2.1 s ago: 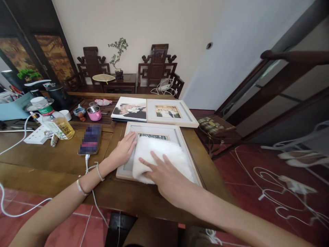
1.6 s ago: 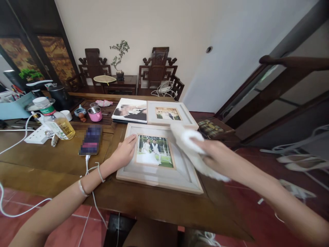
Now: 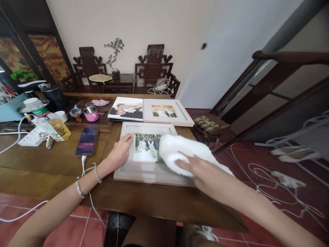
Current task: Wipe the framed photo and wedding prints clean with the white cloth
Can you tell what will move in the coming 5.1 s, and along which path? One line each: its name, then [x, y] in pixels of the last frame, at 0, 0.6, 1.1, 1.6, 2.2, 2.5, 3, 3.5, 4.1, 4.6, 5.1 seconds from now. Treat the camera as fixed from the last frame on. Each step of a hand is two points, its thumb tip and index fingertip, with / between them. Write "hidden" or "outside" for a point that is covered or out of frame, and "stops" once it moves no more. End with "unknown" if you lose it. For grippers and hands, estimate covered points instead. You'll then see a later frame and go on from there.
white fluffy cloth: [189, 155] [190, 155] [166, 168] [195, 175] [149, 166] [143, 166] [171, 163] [139, 129] [168, 126] [180, 120] [175, 134]
left hand: [125, 147]/[134, 138] [127, 145]/[134, 137] [127, 145]/[135, 137] [127, 145]/[135, 138] [127, 142]/[134, 136] [127, 139]/[133, 134] [132, 145]/[136, 139] [134, 146]/[137, 144] [131, 146]/[136, 139] [125, 147]/[136, 138] [134, 146]/[138, 138]
right hand: [203, 174]/[173, 163] [192, 172]/[170, 164] [171, 188]/[148, 185] [195, 195]/[179, 196] [141, 189]/[131, 180] [125, 186]/[123, 178] [172, 181]/[151, 175] [140, 137]/[129, 137] [169, 135]/[155, 135] [185, 132]/[169, 127] [183, 144]/[165, 138]

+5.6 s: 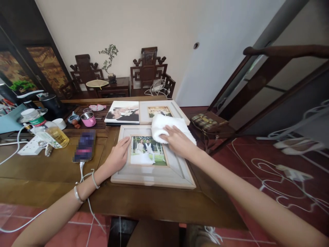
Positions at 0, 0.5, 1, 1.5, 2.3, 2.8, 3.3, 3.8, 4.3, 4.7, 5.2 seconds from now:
white fluffy cloth: [172, 130] [184, 166] [172, 132] [187, 181] [180, 173] [169, 127] [176, 174] [159, 134] [156, 164] [152, 133] [154, 147]
right hand: [174, 140]/[160, 136] [193, 183]/[169, 177] [172, 144]/[159, 137] [194, 203]/[169, 194] [184, 194]/[167, 197] [172, 139]/[157, 136] [177, 193]/[155, 190] [159, 149]/[144, 145] [166, 182]/[143, 179] [152, 147]/[138, 145] [158, 160]/[139, 156]

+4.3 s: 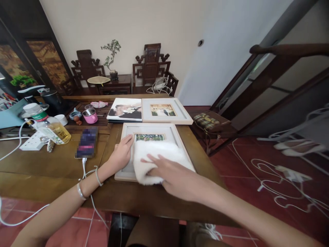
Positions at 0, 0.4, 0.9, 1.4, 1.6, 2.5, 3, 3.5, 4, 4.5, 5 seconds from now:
white fluffy cloth: [160, 162] [156, 131] [158, 145] [150, 142] [156, 159] [169, 155] [149, 148] [166, 131] [147, 124] [181, 128] [194, 165]
left hand: [129, 147]/[135, 139] [129, 146]/[135, 138] [130, 147]/[136, 139] [129, 142]/[132, 131] [129, 144]/[134, 134] [134, 144]/[136, 135] [131, 141]/[133, 131] [135, 147]/[138, 140] stops
right hand: [171, 180]/[146, 177] [155, 145]/[142, 143] [162, 158]/[142, 154] [144, 158]/[135, 154] [158, 177]/[143, 176] [158, 168]/[147, 162] [142, 166]/[135, 165] [173, 133]/[154, 128] [149, 136]/[137, 138] [186, 140]/[169, 141] [205, 185]/[179, 180]

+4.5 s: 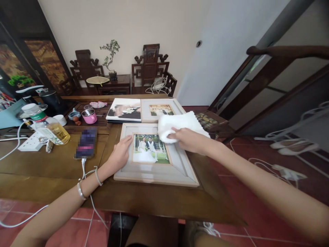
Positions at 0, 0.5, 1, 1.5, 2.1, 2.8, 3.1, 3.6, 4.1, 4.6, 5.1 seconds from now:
white fluffy cloth: [180, 128] [193, 164] [179, 132] [183, 171] [192, 170] [176, 145] [178, 174] [165, 131] [169, 161] [159, 139] [157, 150]
right hand: [185, 140]/[168, 141] [204, 184]/[178, 179] [180, 146]/[164, 142] [187, 192]/[163, 188] [204, 190]/[179, 190] [179, 161]/[159, 159] [193, 194]/[164, 194] [166, 146]/[150, 141] [178, 180]/[152, 175] [161, 155]/[144, 150] [163, 166]/[142, 162]

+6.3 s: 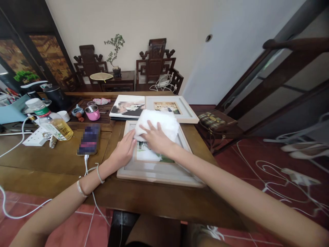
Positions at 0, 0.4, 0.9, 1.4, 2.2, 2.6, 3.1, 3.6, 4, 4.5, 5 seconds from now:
white fluffy cloth: [157, 127] [155, 156] [183, 136] [161, 124] [204, 186] [183, 125] [194, 180] [169, 168] [186, 144] [183, 152] [171, 140]
left hand: [135, 141]/[137, 131] [135, 140]/[136, 131] [137, 144]/[140, 137] [128, 145]/[138, 139] stops
right hand: [151, 141]/[139, 136] [155, 175]/[139, 173] [184, 139]/[170, 134] [160, 135]/[148, 135] [220, 210]/[187, 204] [182, 139]/[169, 131] [202, 202]/[173, 197] [179, 186]/[154, 186] [200, 161]/[174, 155] [189, 168]/[165, 166] [170, 155]/[153, 145]

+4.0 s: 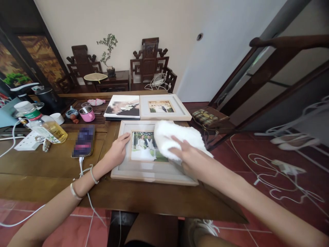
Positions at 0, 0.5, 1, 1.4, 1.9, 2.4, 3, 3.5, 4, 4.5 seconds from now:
white fluffy cloth: [179, 141] [175, 150] [165, 138] [161, 142] [158, 148] [146, 141] [186, 161] [143, 120] [176, 124] [194, 168]
left hand: [124, 145]/[133, 137] [123, 145]/[133, 137] [123, 145]/[133, 136] [123, 145]/[133, 136] [128, 144]/[134, 136] [128, 136]/[131, 128] [132, 147]/[135, 138] [127, 147]/[136, 139] [124, 148]/[134, 138] [125, 148]/[134, 137]
right hand: [192, 158]/[167, 153] [181, 165]/[159, 164] [164, 153]/[147, 144] [164, 159]/[144, 154] [162, 165]/[142, 159] [141, 157]/[130, 155] [196, 180]/[169, 180] [149, 132]/[132, 132] [181, 134]/[163, 136] [215, 191]/[183, 187]

